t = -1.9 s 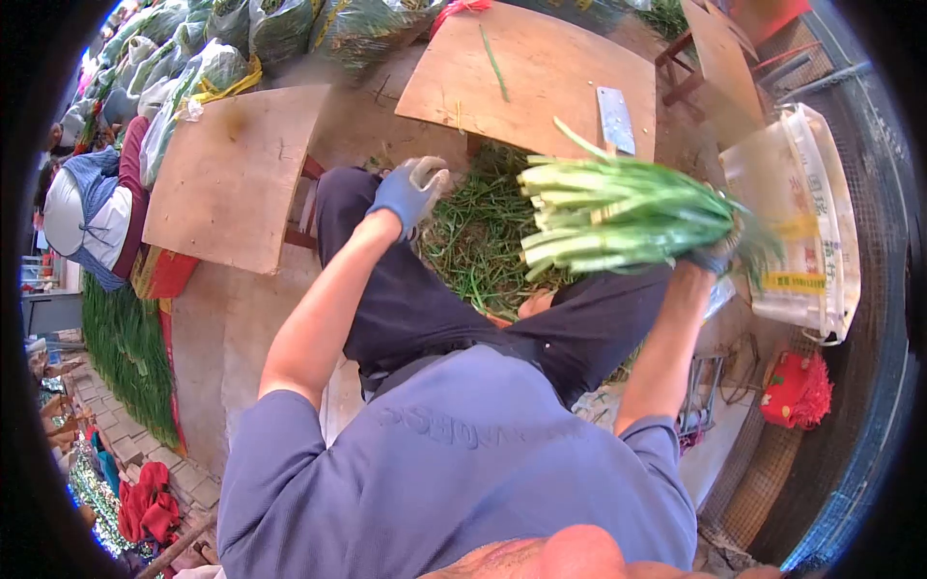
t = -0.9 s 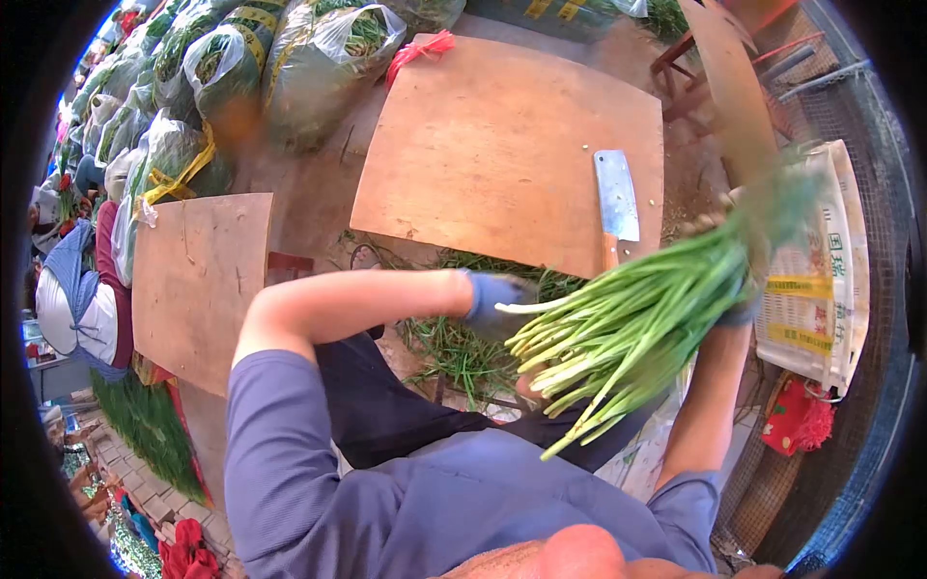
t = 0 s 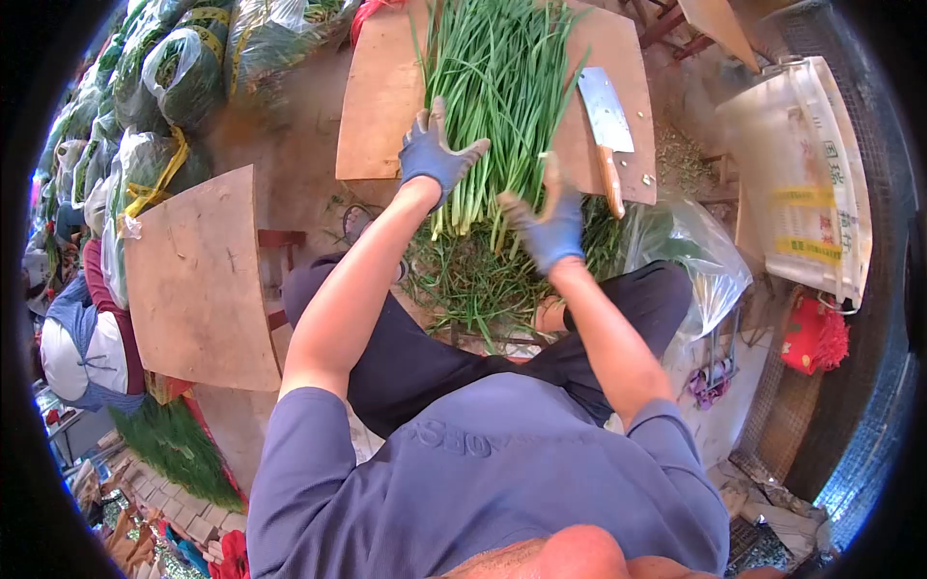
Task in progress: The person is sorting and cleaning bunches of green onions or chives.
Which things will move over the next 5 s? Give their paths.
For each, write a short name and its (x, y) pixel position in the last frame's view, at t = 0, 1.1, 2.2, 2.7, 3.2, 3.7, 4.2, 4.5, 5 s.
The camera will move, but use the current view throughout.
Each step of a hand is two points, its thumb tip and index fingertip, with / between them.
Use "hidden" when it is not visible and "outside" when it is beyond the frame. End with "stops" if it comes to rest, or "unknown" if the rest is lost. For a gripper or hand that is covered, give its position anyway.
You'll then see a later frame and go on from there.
left hand: (478, 143)/(434, 99) (480, 129)/(449, 81) (487, 128)/(522, 106) (477, 137)/(482, 98) (468, 129)/(481, 105) (455, 134)/(454, 97) (449, 135)/(452, 99) (450, 133)/(453, 98) (468, 138)/(455, 91)
right hand: (501, 202)/(555, 156) (509, 169)/(507, 160) (616, 196)/(584, 212) (520, 225)/(521, 203) (514, 198)/(520, 176) (467, 174)/(477, 163) (467, 142)/(479, 143) (451, 175)/(468, 163) (468, 173)/(472, 174)

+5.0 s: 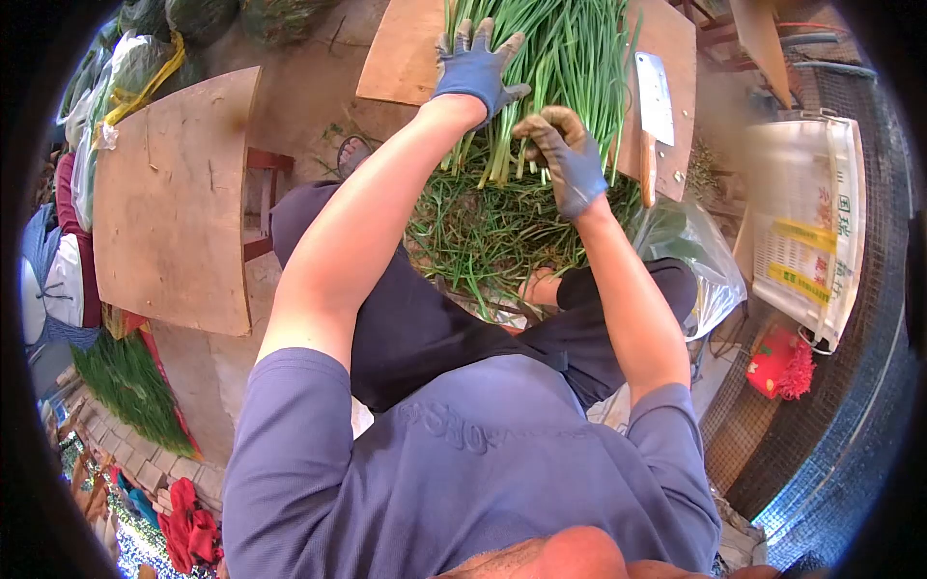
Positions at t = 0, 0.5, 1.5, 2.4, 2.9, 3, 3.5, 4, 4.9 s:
left hand: (521, 85)/(522, 32) (527, 82)/(522, 30) (551, 129)/(545, 83) (527, 66)/(503, 22) (527, 65)/(506, 18) (527, 65)/(506, 18) (523, 70)/(503, 28) (510, 48)/(491, 12) (493, 64)/(469, 36)
right hand: (533, 119)/(532, 121) (528, 273)/(534, 260) (531, 175)/(530, 171) (607, 77)/(632, 55) outside outside outside (599, 107)/(607, 94) (548, 187)/(547, 204)

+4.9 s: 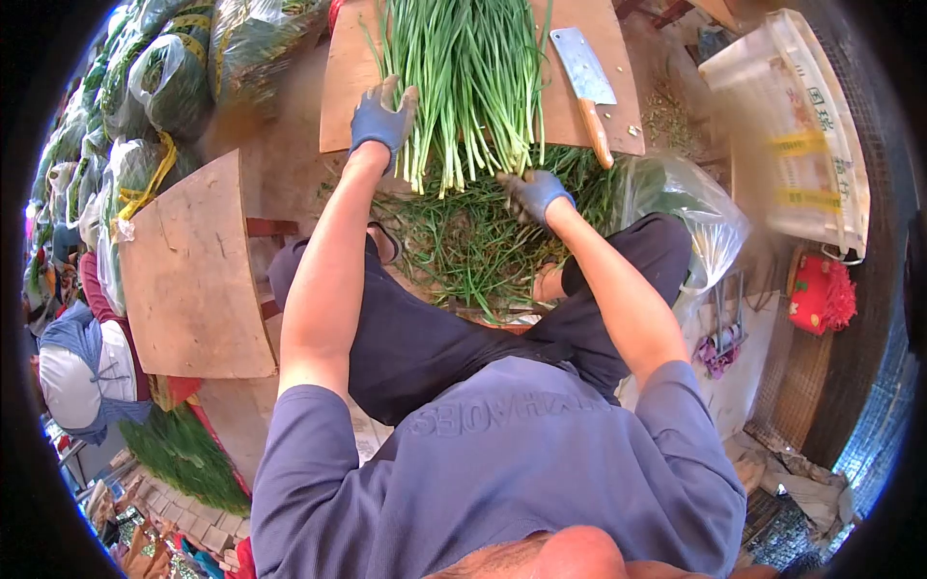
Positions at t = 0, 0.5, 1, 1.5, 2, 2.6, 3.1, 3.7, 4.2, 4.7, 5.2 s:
bunch of trimmed chives with pale stems: (463, 69) (463, 69) (451, 48) (457, 57) stops
bunch of long leafy chives with dirty ends: hidden hidden hidden hidden hidden hidden (690, 276) (690, 276) (671, 260) (737, 284) (746, 291)
clear plastic bag with yellow tape: (687, 214) (687, 214) (687, 214) (687, 214) (687, 214) (684, 256) (719, 279) (713, 282) (726, 284) (755, 298) (665, 242)
left hand: (413, 90)/(391, 75) (427, 81)/(407, 62) (453, 88)/(420, 81) (426, 101)/(404, 70) (697, 300)/(718, 267) (670, 304)/(672, 277) (737, 270)/(722, 270) (725, 251)/(711, 255) (732, 260)/(718, 261) (733, 302)/(747, 289) (661, 266)/(653, 277)
right hand: (502, 180)/(510, 196) (476, 198)/(486, 188) (456, 115)/(478, 105) (673, 257)/(673, 226) (652, 302)/(679, 293) (668, 296)/(671, 285) (638, 309)/(667, 291) (679, 295)/(684, 284) (646, 300)/(668, 284) (715, 283)/(708, 285) (716, 290)/(708, 292)

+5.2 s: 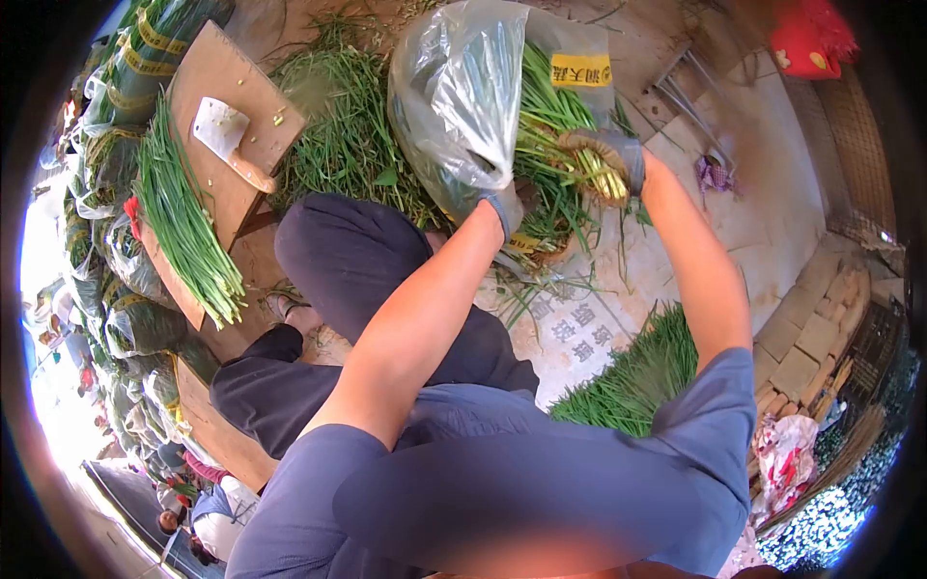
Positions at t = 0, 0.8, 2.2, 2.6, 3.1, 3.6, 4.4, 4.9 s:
bunch of long leafy chives with dirty ends: (553, 127) (521, 128) outside (193, 465) (201, 359) (177, 352) (175, 385) (181, 400)
clear plastic bag with yellow tape: (495, 119) (494, 117) (521, 93) stops
left hand: (504, 154)/(521, 166) (481, 132)/(512, 124) (545, 408)/(595, 311) (233, 428)/(287, 375) (262, 379)/(278, 336) (231, 385)/(261, 343) (225, 377)/(203, 351) (237, 380)/(223, 370)
right hand: (564, 140)/(560, 149) (519, 173)/(526, 163) (490, 461)/(570, 399) (440, 233)/(335, 181) (151, 275)/(143, 247) (140, 248)/(143, 243) (186, 421)/(184, 403) (202, 440)/(189, 417)

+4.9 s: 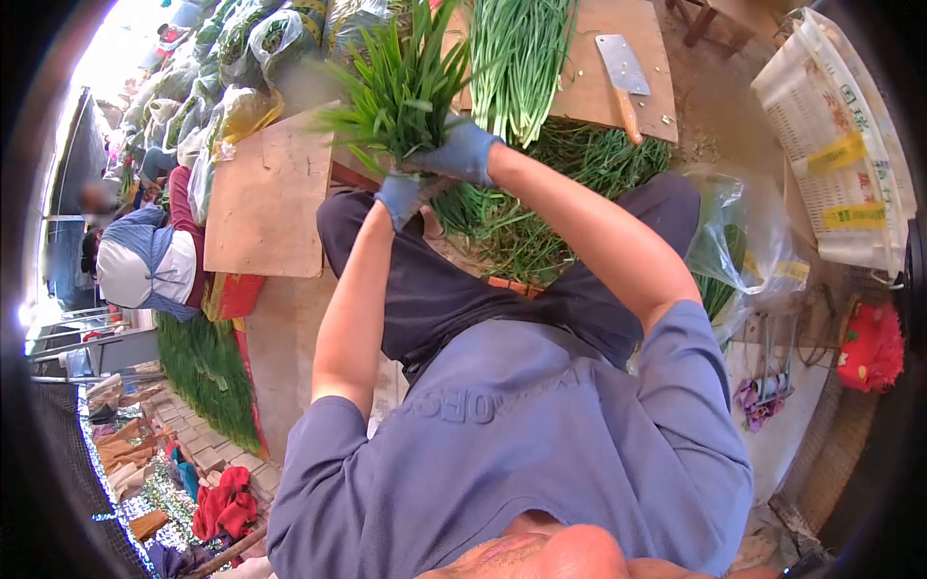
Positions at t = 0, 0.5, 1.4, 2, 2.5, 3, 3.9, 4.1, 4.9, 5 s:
bunch of long leafy chives with dirty ends: (406, 116) (389, 134) (465, 196) (355, 207) (276, 154) (281, 103) (228, 48) (233, 53) (257, 79) (248, 81)
left hand: (442, 178)/(437, 156) (397, 149)/(398, 134) (462, 195)/(449, 181) (346, 183)/(362, 173) (131, 83)/(171, 60) unknown
right hand: (401, 162)/(398, 133) (403, 165)/(393, 135) (621, 146)/(618, 133) (554, 199)/(550, 183) (410, 176)/outside (445, 267)/(411, 191) (391, 190)/(431, 143) (405, 133)/(402, 134) (395, 146)/(372, 134) (394, 170)/(372, 142)

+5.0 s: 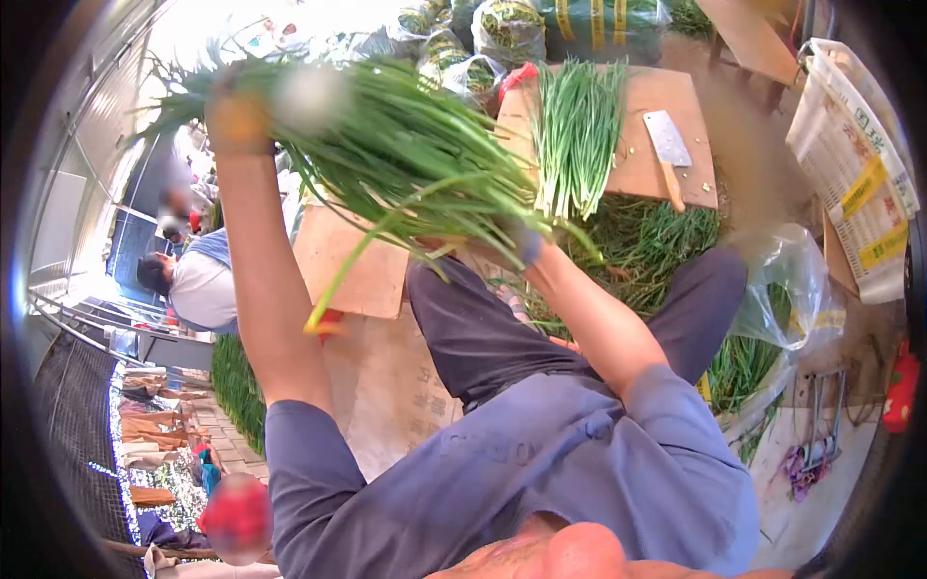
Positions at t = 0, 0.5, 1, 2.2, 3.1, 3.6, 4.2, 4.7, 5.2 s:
bunch of long leafy chives with dirty ends: (362, 138) (345, 172) (336, 186) (318, 223) (318, 256) (334, 271) (354, 281) (333, 279) (340, 282)
left hand: (244, 76)/(251, 69) (212, 130)/(229, 112) (192, 133)/(203, 132) (164, 155)/(168, 171) (146, 200)/(152, 222) (141, 210)/(147, 235) (151, 215)/(157, 242) (142, 220)/(150, 249) (141, 220)/(148, 250)
right hand: (476, 224)/(460, 201) (588, 245)/(582, 255) (554, 245)/(556, 252) (491, 266)/(493, 239) (495, 275)/(490, 257) (535, 284)/(532, 231) (545, 272)/(543, 287) (563, 306)/(568, 291) (497, 259)/(488, 256)

